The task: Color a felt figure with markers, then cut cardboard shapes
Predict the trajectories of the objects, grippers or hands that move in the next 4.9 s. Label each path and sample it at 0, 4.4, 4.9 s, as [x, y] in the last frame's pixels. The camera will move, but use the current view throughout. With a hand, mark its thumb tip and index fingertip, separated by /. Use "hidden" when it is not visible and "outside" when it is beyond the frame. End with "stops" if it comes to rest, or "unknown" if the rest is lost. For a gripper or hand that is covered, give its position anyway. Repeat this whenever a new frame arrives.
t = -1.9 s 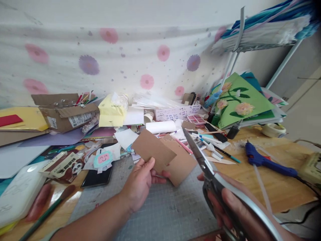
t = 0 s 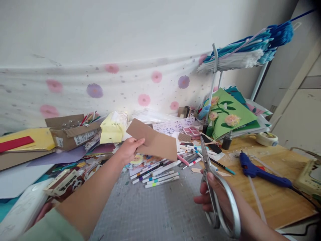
brown cardboard sheet: [152, 140] [162, 179] [158, 185]
left hand: [147, 139]/[149, 140] [160, 180]/[165, 171] [160, 181]/[164, 174]

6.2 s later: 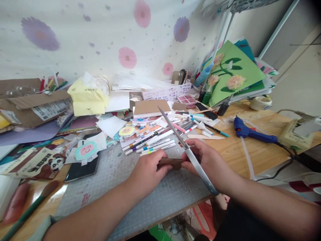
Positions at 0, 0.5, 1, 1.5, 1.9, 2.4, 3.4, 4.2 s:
large silver scissors: [189, 151] [187, 153] [186, 153] [187, 153] [185, 153] [205, 136] [204, 137] [205, 139]
brown cardboard sheet: [170, 163] [171, 163] [172, 164] [171, 164] [171, 163] [167, 158] [170, 156] [173, 165]
small brown cardboard piece: [171, 161] [172, 161] [172, 162] [172, 162] [172, 161] [171, 158] [167, 150] [174, 161]
left hand: [171, 166]/[167, 167] [163, 164]/[164, 165] [163, 164]/[162, 166] [164, 165]/[163, 167] [162, 164]/[162, 167] [155, 156]/[164, 158] [179, 166]/[178, 177] [179, 169]/[180, 163]
right hand: [183, 164]/[182, 148] [182, 166]/[180, 150] [183, 166]/[180, 150] [181, 165]/[180, 149] [182, 166]/[179, 151] [188, 151]/[193, 139] [182, 156]/[188, 141] [185, 156]/[192, 141]

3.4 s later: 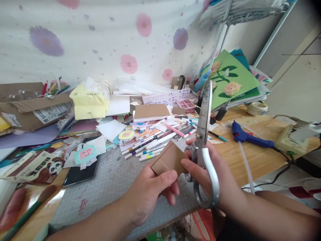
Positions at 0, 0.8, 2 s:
large silver scissors: [202, 142] [204, 143] [192, 158]
brown cardboard sheet: [170, 161] [172, 169] [164, 169]
small brown cardboard piece: [167, 155] [173, 165] [167, 164]
left hand: [179, 171]/[177, 181] [178, 173]/[180, 168] [177, 172]/[176, 181]
right hand: [181, 161]/[187, 145] [184, 161]/[191, 146] [177, 175]/[181, 158]

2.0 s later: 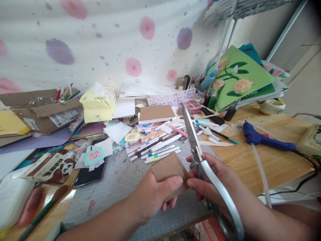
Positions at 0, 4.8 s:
large silver scissors: [199, 163] [206, 158]
brown cardboard sheet: [170, 174] [179, 191]
small brown cardboard piece: [172, 168] [180, 184]
left hand: [183, 178]/[182, 187] [185, 208]/[191, 206]
right hand: [183, 181]/[187, 162] [191, 181]/[192, 159]

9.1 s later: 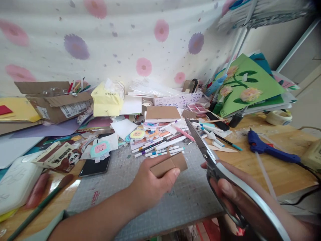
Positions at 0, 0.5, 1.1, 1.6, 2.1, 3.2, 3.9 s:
large silver scissors: hidden [214, 149] [210, 152] [215, 169] [209, 178] [204, 149] [204, 149]
brown cardboard sheet: [169, 166] [172, 166] [175, 170] [149, 137] [156, 141] [144, 135] [147, 137]
left hand: [178, 169]/[168, 187] [176, 168]/[168, 178] [176, 175]/[174, 171] [157, 138]/[156, 140] [165, 144]/[168, 147] [154, 136]/[153, 145] [156, 138]/[157, 145]

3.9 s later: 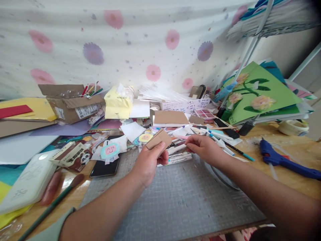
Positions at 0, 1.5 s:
brown cardboard sheet: [159, 141] [186, 180]
right hand: [186, 144]/[187, 147] [201, 178]/[190, 173]

